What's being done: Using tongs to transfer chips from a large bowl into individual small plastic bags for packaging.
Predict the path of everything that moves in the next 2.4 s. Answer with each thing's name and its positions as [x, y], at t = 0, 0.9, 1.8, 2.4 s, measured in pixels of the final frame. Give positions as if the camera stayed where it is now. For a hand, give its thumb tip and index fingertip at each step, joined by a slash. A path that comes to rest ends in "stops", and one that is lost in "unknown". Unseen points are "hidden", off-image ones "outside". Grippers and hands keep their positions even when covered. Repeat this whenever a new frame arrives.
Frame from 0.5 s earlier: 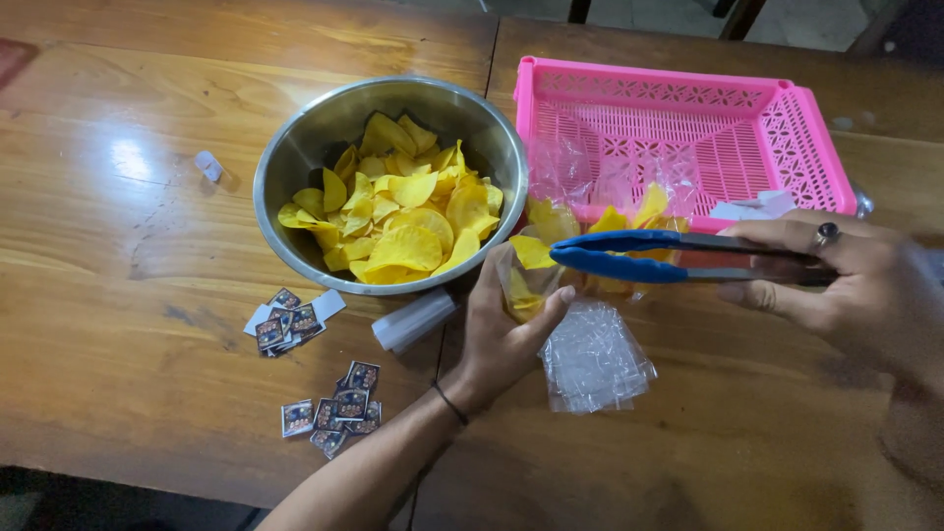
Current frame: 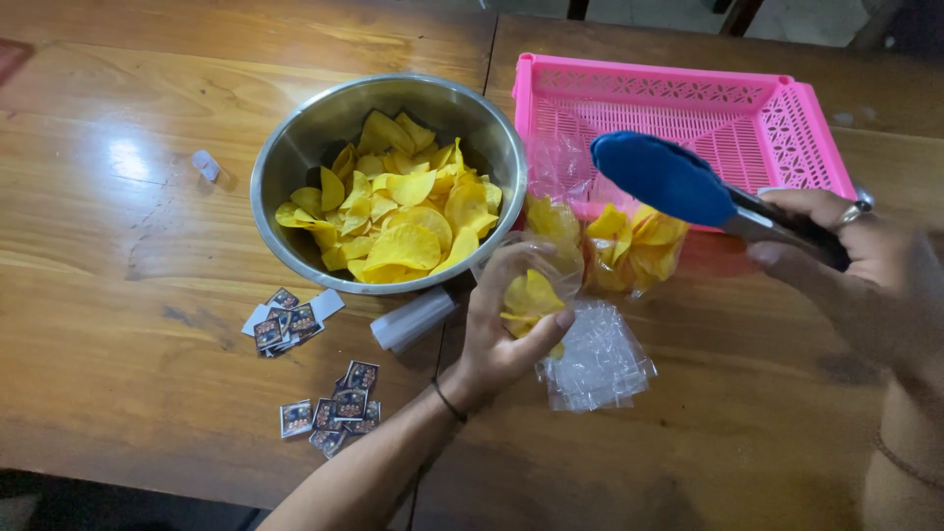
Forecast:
blue-tipped metal tongs: [726, 207] [684, 263] [822, 135] [807, 135]
small clear plastic bag of chips: [531, 295] [593, 362] [736, 230] [721, 235]
left hand: [566, 310]/[546, 253] [622, 412]/[642, 331] [630, 376]/[645, 339] [622, 364]/[632, 331]
right hand: [757, 249]/[759, 200] [636, 382]/[649, 315] [766, 199]/[768, 198] [729, 204]/[757, 199]

